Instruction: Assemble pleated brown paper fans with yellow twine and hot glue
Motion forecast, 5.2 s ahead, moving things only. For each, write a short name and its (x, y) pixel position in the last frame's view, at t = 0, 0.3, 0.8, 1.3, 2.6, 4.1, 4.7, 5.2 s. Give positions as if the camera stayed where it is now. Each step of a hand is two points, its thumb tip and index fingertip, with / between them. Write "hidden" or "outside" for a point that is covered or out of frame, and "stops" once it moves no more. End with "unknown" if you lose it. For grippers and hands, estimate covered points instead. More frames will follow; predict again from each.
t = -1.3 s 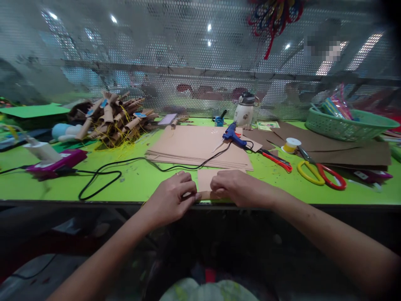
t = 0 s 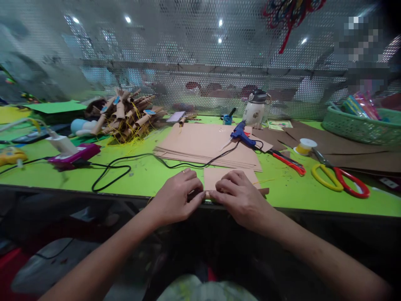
left hand: (204, 194)/(201, 195) (202, 198)/(208, 197) (201, 198)/(207, 198) (202, 197)/(206, 198) (201, 197)/(205, 199) (203, 199)/(207, 199) (202, 198)/(210, 197) (205, 195)/(204, 198)
right hand: (219, 199)/(208, 195) (219, 198)/(209, 196) (232, 199)/(223, 199) (224, 192)/(216, 185) (232, 197)/(219, 185) (221, 200)/(216, 199) (221, 199)/(220, 201) (221, 195)/(222, 198)

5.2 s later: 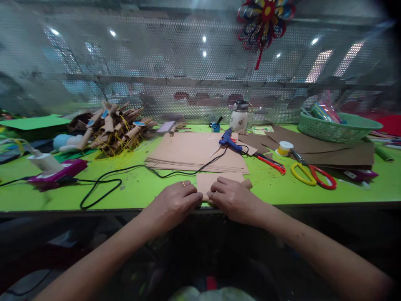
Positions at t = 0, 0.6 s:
left hand: (198, 201)/(198, 204) (198, 196)/(203, 194)

